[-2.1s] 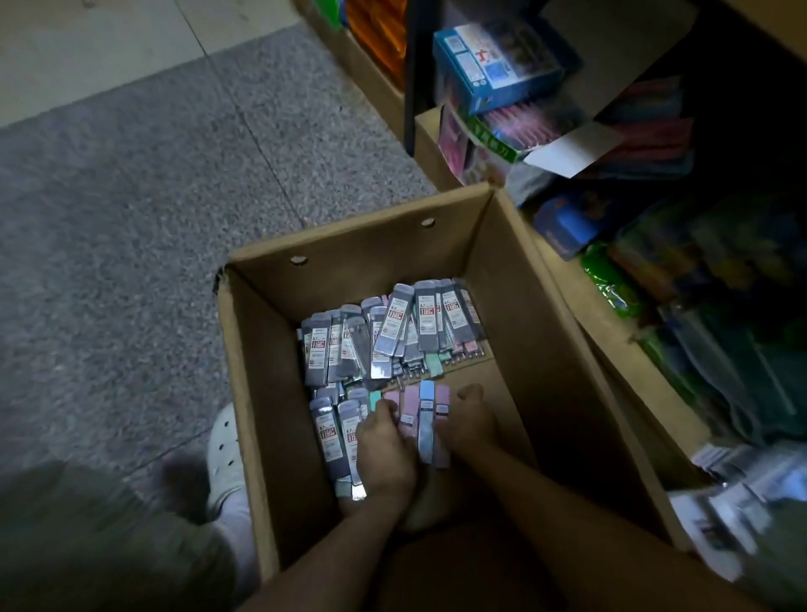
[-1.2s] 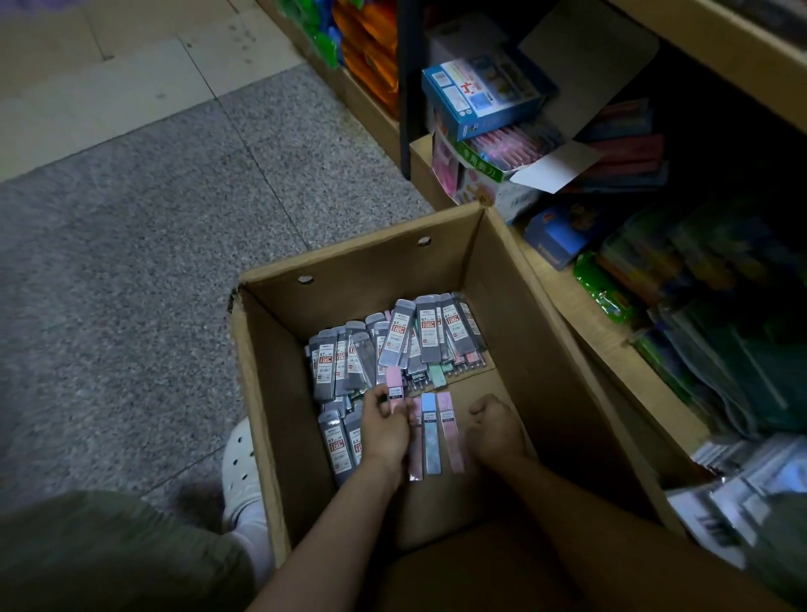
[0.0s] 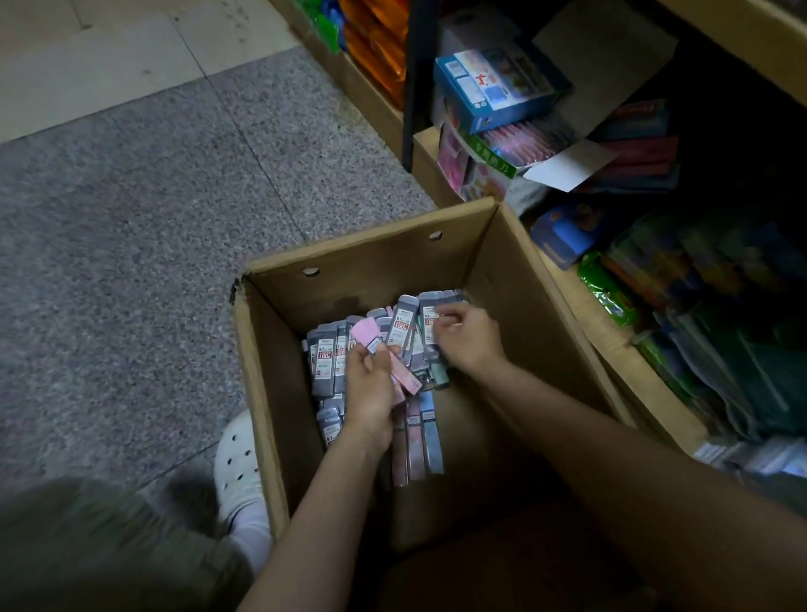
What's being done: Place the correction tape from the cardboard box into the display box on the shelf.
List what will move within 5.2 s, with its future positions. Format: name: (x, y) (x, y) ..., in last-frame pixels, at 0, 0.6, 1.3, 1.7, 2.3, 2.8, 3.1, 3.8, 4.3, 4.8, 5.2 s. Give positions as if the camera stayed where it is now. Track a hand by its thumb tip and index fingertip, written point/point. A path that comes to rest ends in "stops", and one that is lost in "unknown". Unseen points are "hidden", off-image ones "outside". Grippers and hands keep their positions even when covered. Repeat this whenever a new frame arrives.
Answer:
pink slim refill case: (382, 362) (380, 346) (560, 94) outside outside hidden outside outside outside outside outside
pink slim refill case: (387, 356) (389, 347) (595, 84) outside hidden hidden hidden outside outside outside hidden
pair of gray refill cases: (439, 321) (453, 322) (657, 192) outside outside outside outside outside outside outside outside
left hand: (382, 345)/(386, 343) (391, 348)/(391, 347) (593, 118)/(582, 97) outside unknown
right hand: (442, 325)/(437, 313) (446, 328)/(458, 312) (687, 197)/(684, 154) outside unknown

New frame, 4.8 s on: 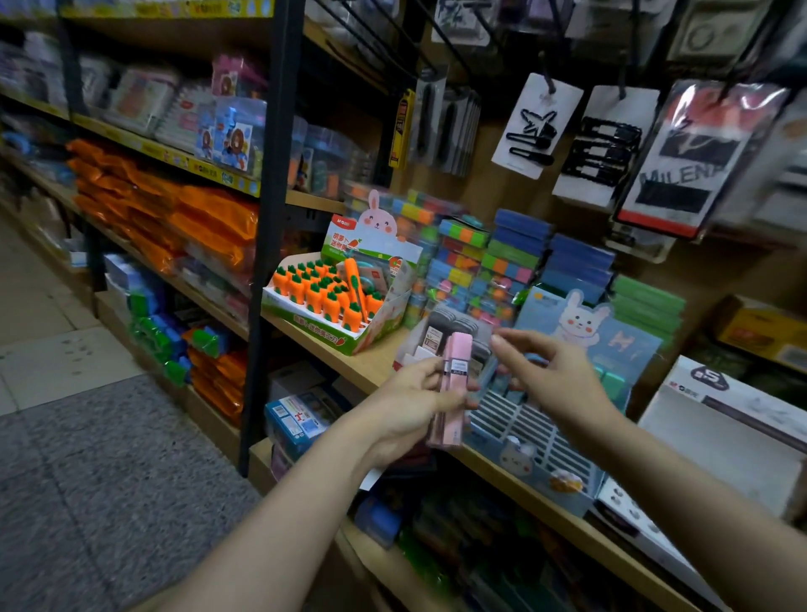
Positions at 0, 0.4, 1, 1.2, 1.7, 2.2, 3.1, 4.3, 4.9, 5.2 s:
pink slim refill case: (448, 391) (523, 426) (505, 419) (494, 412) (499, 412) (544, 416) (577, 387) (565, 398) (565, 398) hidden
pink slim refill case: (456, 390) (541, 425) (583, 381) (563, 379) (550, 379) (551, 382) (552, 388) (552, 388) (552, 388) hidden
left hand: (464, 393)/(471, 370) (527, 428)/(523, 402) (498, 408)/(500, 392) (490, 399)/(493, 384) (495, 401)/(495, 382) (528, 410)/(534, 394) (515, 480)/(521, 424) (459, 409)/(457, 374) (427, 444)/(434, 422) outside
right hand: (489, 340)/(488, 331) (514, 396)/(521, 364) (576, 355)/(581, 338) (559, 358)/(562, 346) (546, 366)/(554, 353) (536, 390)/(536, 365) (576, 361)/(578, 343) (477, 338)/(489, 329) (475, 373)/(471, 364) outside

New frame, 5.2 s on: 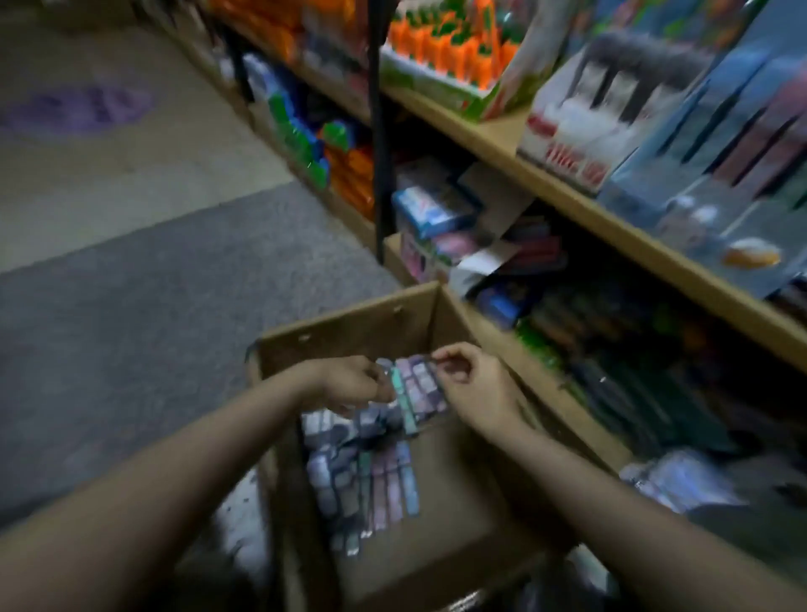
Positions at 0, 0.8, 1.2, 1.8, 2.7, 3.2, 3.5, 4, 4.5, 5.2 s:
blue slim refill case: (407, 478) (407, 477) (413, 465) (451, 385) outside (738, 95) (715, 93) (713, 103) (728, 120) (728, 120)
gray labeled refill case: hidden (366, 472) (377, 477) (406, 351) (695, 158) (612, 107) (608, 102) (609, 110) (671, 46) (661, 99)
left hand: (391, 395)/(392, 399) (387, 495)/(380, 463) (381, 497)/(368, 468) (418, 382)/(404, 326) (711, 188)/(725, 55) (626, 135)/(632, 17) (621, 133)/(621, 17) (609, 135)/(611, 96) (598, 123)/(590, 82) (572, 162)/(592, 101)
right hand: (438, 371)/(431, 363) (404, 480)/(412, 462) (420, 480)/(424, 456) (451, 391)/(451, 347) outside (747, 74)/(783, 35) (728, 67)/(759, 26) (725, 78)/(745, 50) outside (666, 66)/(672, 50)

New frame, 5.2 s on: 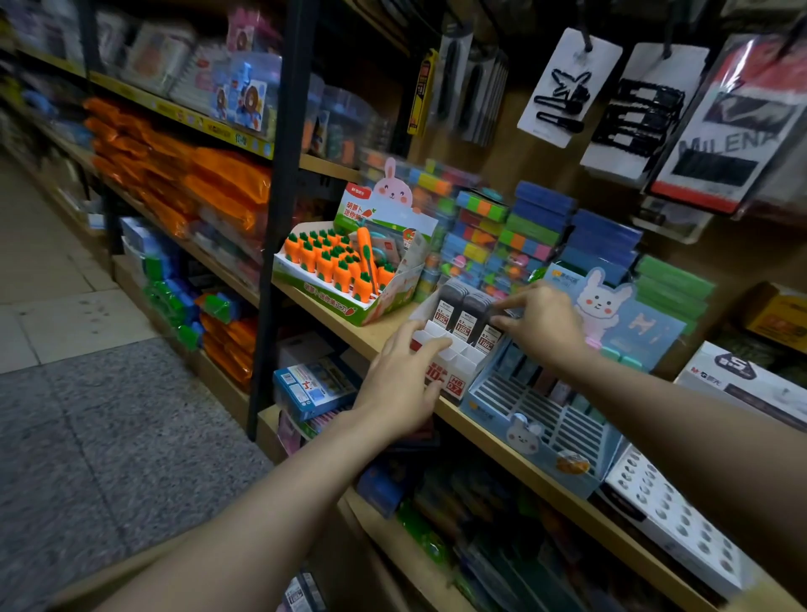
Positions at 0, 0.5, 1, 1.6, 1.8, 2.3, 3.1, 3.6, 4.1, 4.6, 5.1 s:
gray labeled refill case: hidden hidden hidden outside outside outside (300, 572) (448, 429) (497, 406) (476, 394) (475, 375)
pink slim refill case: outside outside outside outside outside outside (362, 575) (578, 408) (591, 363) (560, 365) (579, 365)
left hand: (439, 378)/(448, 334) (385, 441)/(394, 422) outside outside outside outside (298, 601)/(301, 525) (448, 443)/(461, 372) (498, 420)/(503, 352) (481, 407)/(480, 337) (472, 380)/(479, 358)
right hand: (491, 315)/(493, 304) (472, 399)/(460, 393) outside outside outside outside (350, 549)/(367, 517) (576, 387)/(581, 355) (594, 347)/(601, 319) (563, 348)/(563, 322) (567, 339)/(577, 308)

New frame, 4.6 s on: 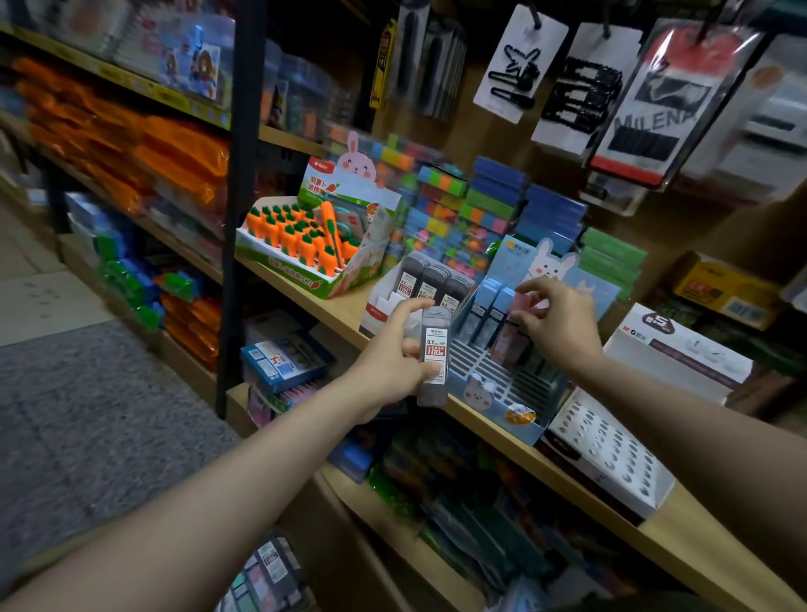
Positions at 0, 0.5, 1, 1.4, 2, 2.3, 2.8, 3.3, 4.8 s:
gray labeled refill case: (434, 356) (433, 338) (451, 287) (462, 281) (450, 289) (447, 302) stops
left hand: (439, 367)/(438, 303) (431, 343)/(436, 322) (418, 321)/(413, 295) (420, 355)/(423, 311) (414, 353)/(424, 313) (414, 356)/(424, 313) (351, 414)/(361, 407) outside (313, 420)/(320, 414)
right hand: (515, 314)/(515, 289) (517, 304)/(527, 275) (467, 254)/(470, 238) (476, 253)/(482, 245) (460, 260)/(461, 252) (455, 287)/(452, 278) (410, 363)/(402, 359) outside (351, 494)/(377, 372)

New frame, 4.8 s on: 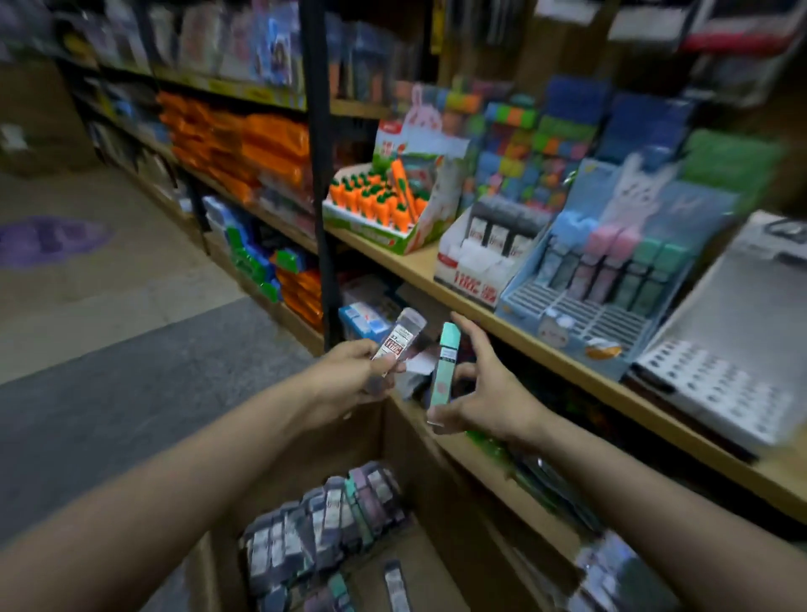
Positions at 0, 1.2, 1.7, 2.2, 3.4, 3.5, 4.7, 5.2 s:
gray labeled refill case: (396, 589) hidden hidden hidden hidden hidden (387, 584) (350, 594)
green slim refill case: (444, 374) (630, 269) (632, 264) (611, 262) (611, 262) (611, 262) hidden hidden
gray labeled refill case: (395, 346) (521, 295) (533, 302) (530, 222) (511, 229) (511, 229) hidden hidden
gray labeled refill case: hidden hidden hidden hidden hidden hidden (332, 602) (324, 580)
left hand: (394, 358)/(399, 354) (533, 302)/(532, 289) (541, 308)/(542, 297) (487, 254)/(483, 251) (454, 268)/(444, 254) (432, 305)/(428, 293) (334, 608)/outside (342, 584)/(340, 566)
right hand: (427, 417)/(444, 310) (636, 266)/(636, 240) (626, 245)/(637, 224) (545, 198)/(551, 180) (494, 210)/(489, 189) (463, 287)/(455, 276) (382, 581)/(386, 574) (344, 585)/(350, 569)

